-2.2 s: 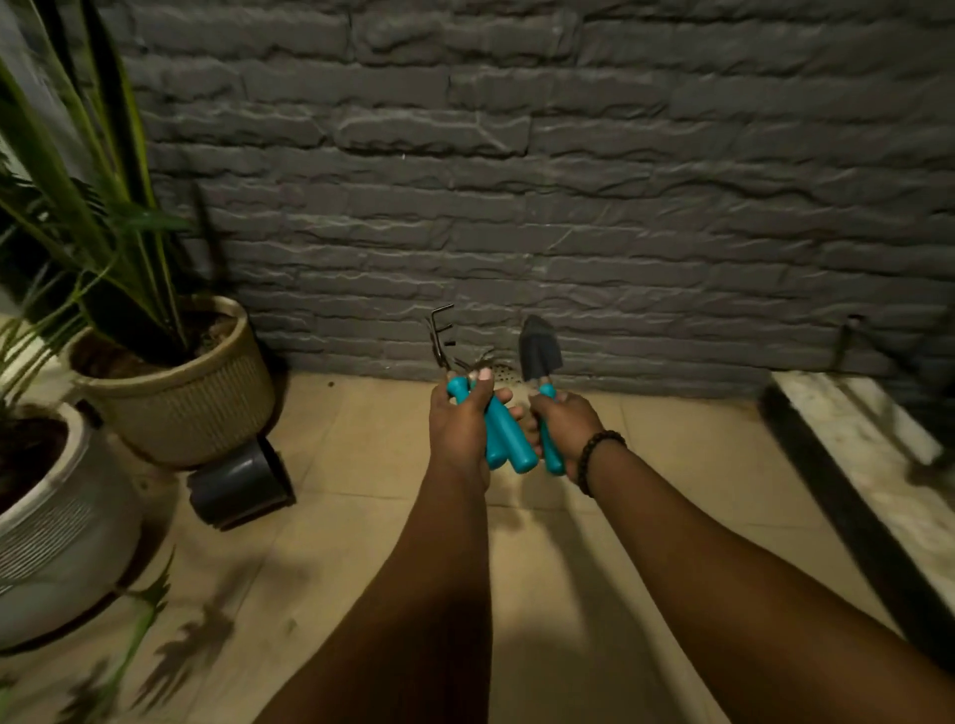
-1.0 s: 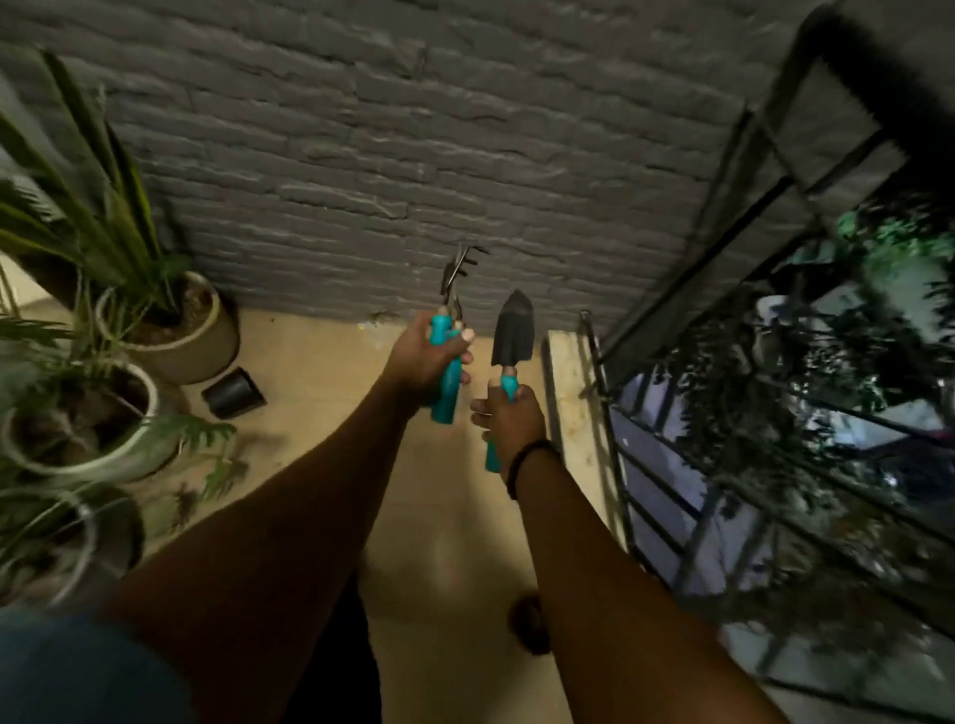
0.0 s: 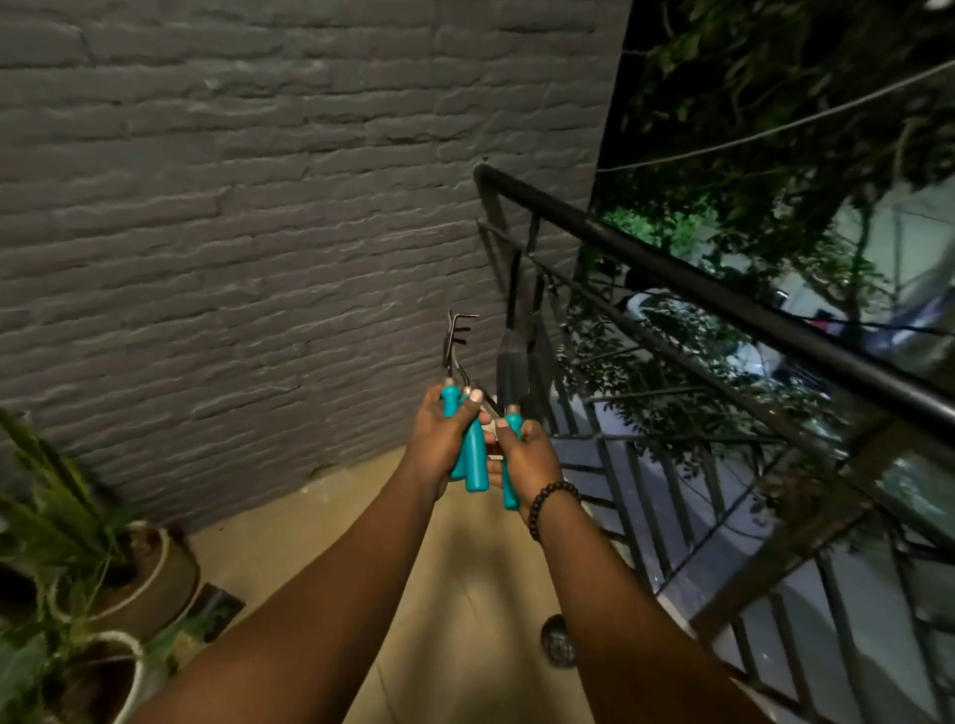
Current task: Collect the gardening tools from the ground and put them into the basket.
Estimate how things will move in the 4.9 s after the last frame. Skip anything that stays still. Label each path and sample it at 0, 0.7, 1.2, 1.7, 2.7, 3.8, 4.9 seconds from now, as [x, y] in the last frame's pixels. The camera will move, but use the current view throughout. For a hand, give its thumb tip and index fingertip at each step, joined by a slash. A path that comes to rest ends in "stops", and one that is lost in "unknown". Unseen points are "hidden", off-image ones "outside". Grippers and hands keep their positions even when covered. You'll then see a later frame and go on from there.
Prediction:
teal-handled hand rake and weeder bunch: [461, 406] [519, 587] outside hidden hidden hidden outside
teal-handled trowel: [512, 417] [613, 649] outside hidden hidden hidden outside
left hand: [481, 396]/[470, 395] [548, 585]/[542, 567] outside unknown
right hand: [495, 421]/[496, 426] [596, 640]/[597, 654] outside unknown

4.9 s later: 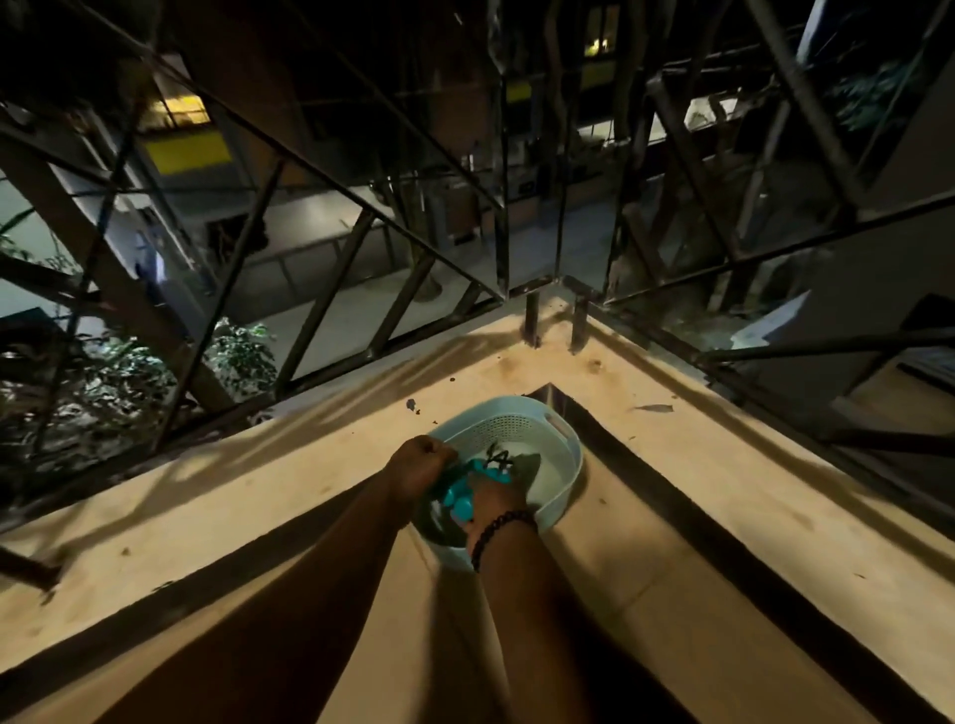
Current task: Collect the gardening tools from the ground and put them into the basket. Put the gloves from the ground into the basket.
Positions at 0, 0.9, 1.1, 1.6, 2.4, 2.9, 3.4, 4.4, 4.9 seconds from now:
teal-handled hand rake and weeder bunch: [469, 484] [431, 493] [431, 493] [431, 493] hidden hidden hidden hidden hidden
teal-handled trowel: [489, 482] [456, 499] [456, 499] [456, 499] [456, 499] hidden hidden hidden hidden
left hand: [451, 454]/[453, 460] [407, 495]/[411, 451] [361, 504]/[364, 461] [49, 714]/[112, 501] unknown
right hand: [470, 475]/[480, 472] [470, 448]/[491, 408] [428, 494]/[471, 446] outside/[307, 496] unknown

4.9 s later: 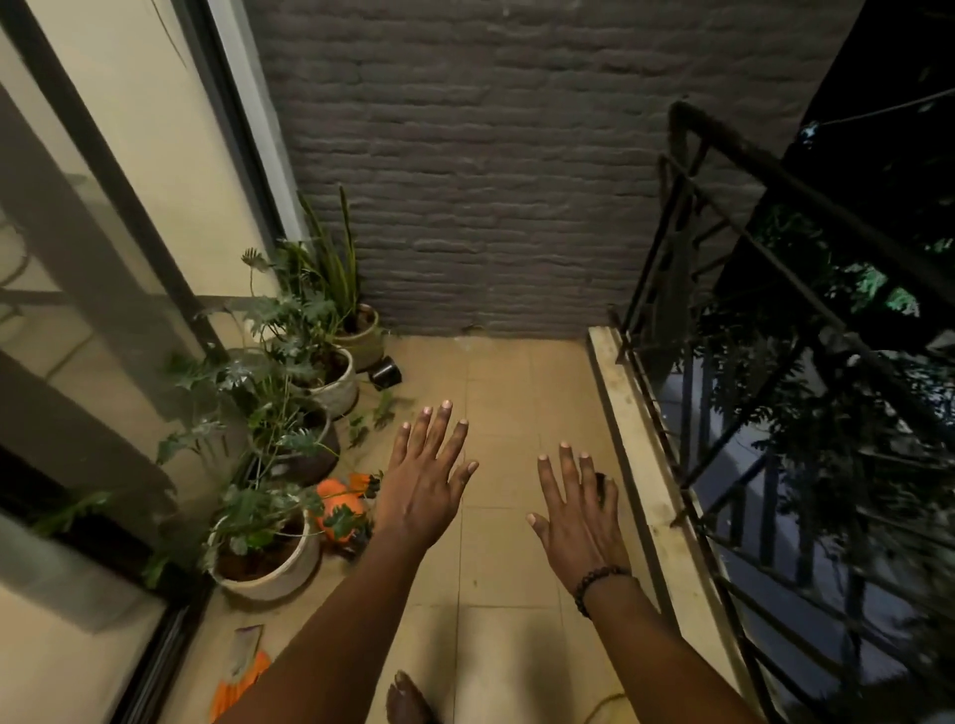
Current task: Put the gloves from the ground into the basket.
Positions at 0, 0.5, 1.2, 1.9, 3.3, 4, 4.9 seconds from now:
orange and grey glove: [363, 484] [363, 484] [363, 484] [363, 484] [363, 484] [390, 484] [353, 606]
left hand: [470, 461]/[458, 423] [425, 383]/[413, 367] [411, 333]/[387, 322] [372, 347]/[346, 340] [371, 470]/[357, 463] [364, 474]/[359, 480] [339, 613]/[345, 605]
right hand: [531, 536]/[549, 466] [481, 406]/[490, 363] [466, 333]/[457, 304] [418, 358]/[403, 330] [371, 452]/[359, 456] [387, 486]/[389, 482] [339, 603]/[340, 613]

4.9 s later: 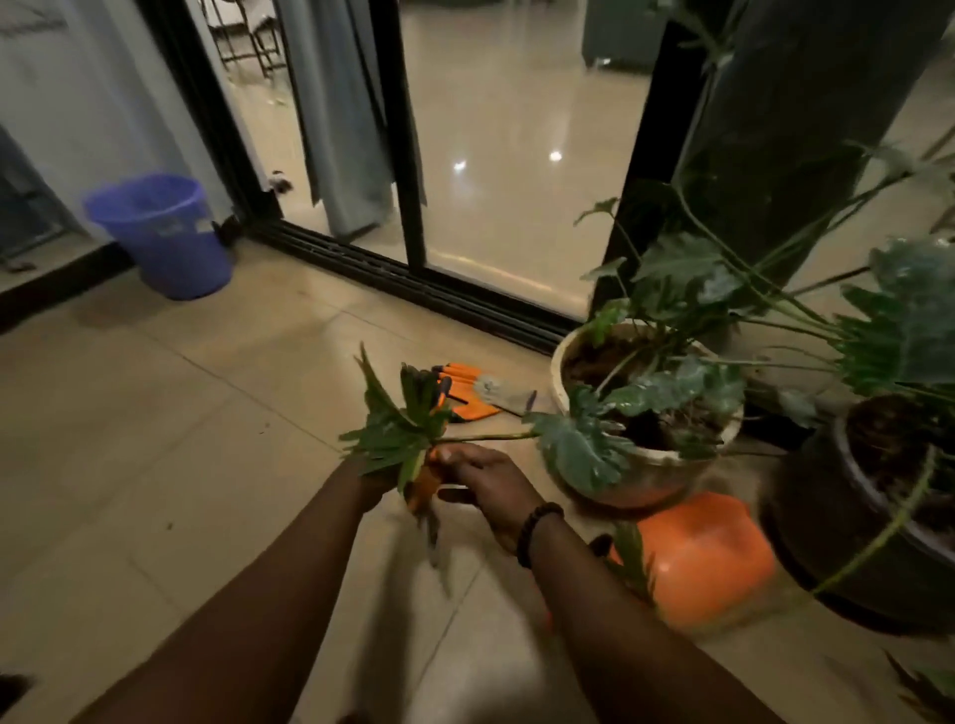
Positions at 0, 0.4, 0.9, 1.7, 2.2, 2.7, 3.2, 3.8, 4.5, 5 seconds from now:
orange and grey glove: [424, 485] [356, 387] [356, 382] [338, 386] outside hidden hidden hidden hidden outside
orange and grey glove: [475, 393] [475, 393] [469, 400] [368, 368] [100, 214] hidden hidden hidden hidden outside
left hand: [418, 447]/[421, 457] [362, 385]/[322, 364] [351, 357]/[365, 365] [360, 371]/[379, 375] [124, 233]/[140, 276] unknown
right hand: [440, 456]/[425, 457] [482, 413]/[480, 388] [474, 425]/[479, 402] [381, 374]/[414, 374] [79, 223]/[124, 235] unknown

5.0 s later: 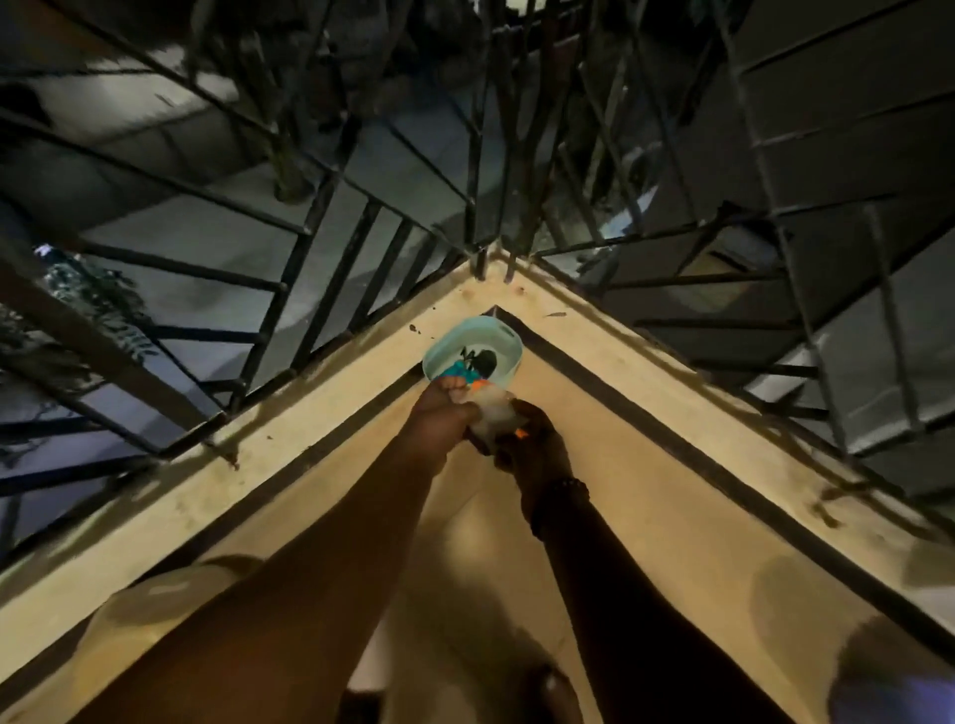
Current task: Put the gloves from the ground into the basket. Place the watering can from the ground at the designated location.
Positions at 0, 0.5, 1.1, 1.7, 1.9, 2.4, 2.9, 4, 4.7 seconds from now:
orange and grey glove: [477, 406] [463, 375] [470, 374] [453, 366] [451, 365] [456, 375] stops
orange and grey glove: [492, 409] [470, 368] [477, 367] [462, 355] [460, 356] [460, 364] stops
yellow watering can: [149, 627] [149, 627] [149, 627] [149, 627] [149, 627] [149, 627] [179, 654] [200, 654] [466, 500]
left hand: [480, 412]/[471, 390] [456, 373]/[458, 358] [436, 399]/[439, 399] [437, 394]/[442, 388] [442, 397]/[443, 385] [338, 447]/[344, 443] [52, 712]/[33, 721] [127, 640]/[113, 627] [388, 465]/[391, 454]
right hand: [498, 437]/[506, 405] [484, 382]/[482, 363] [478, 379]/[474, 374] [473, 372]/[476, 370] [464, 367]/[473, 362] [383, 433]/[366, 411] [232, 631]/[198, 627] [149, 646]/[160, 632] [458, 472]/[468, 463]

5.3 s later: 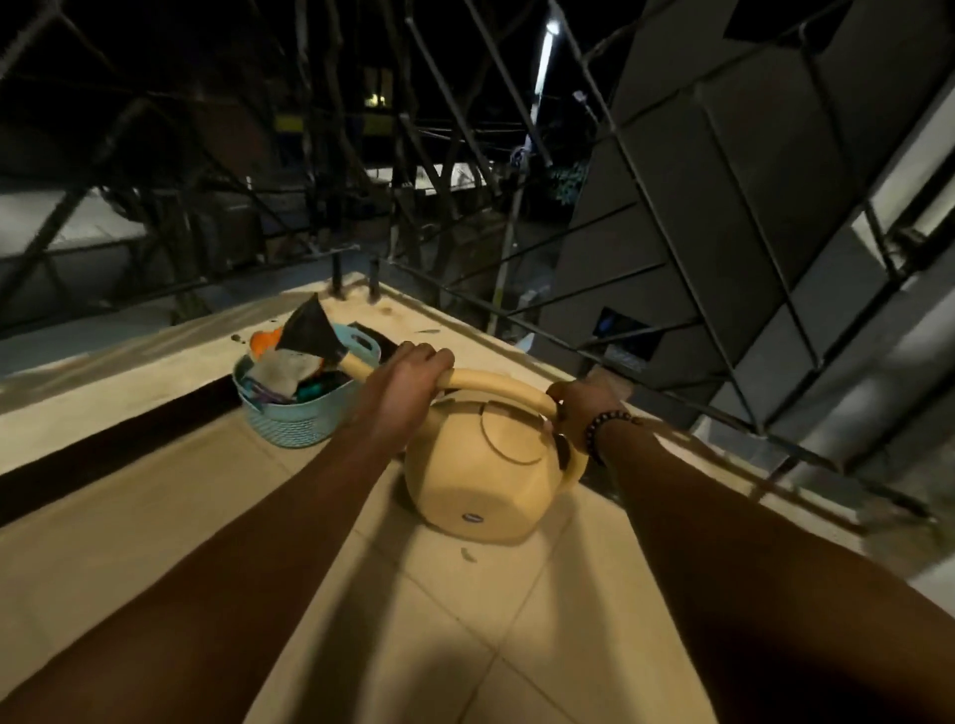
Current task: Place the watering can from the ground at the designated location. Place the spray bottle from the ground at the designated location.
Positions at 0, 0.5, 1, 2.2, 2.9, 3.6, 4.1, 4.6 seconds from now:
yellow watering can: [483, 466] [535, 471] [530, 476] hidden hidden hidden hidden hidden
left hand: [433, 384]/[450, 368] [465, 390]/[476, 359] [450, 403]/[461, 355] outside unknown
right hand: [554, 421]/[547, 414] [574, 427]/[574, 413] [525, 385]/[547, 354] outside unknown

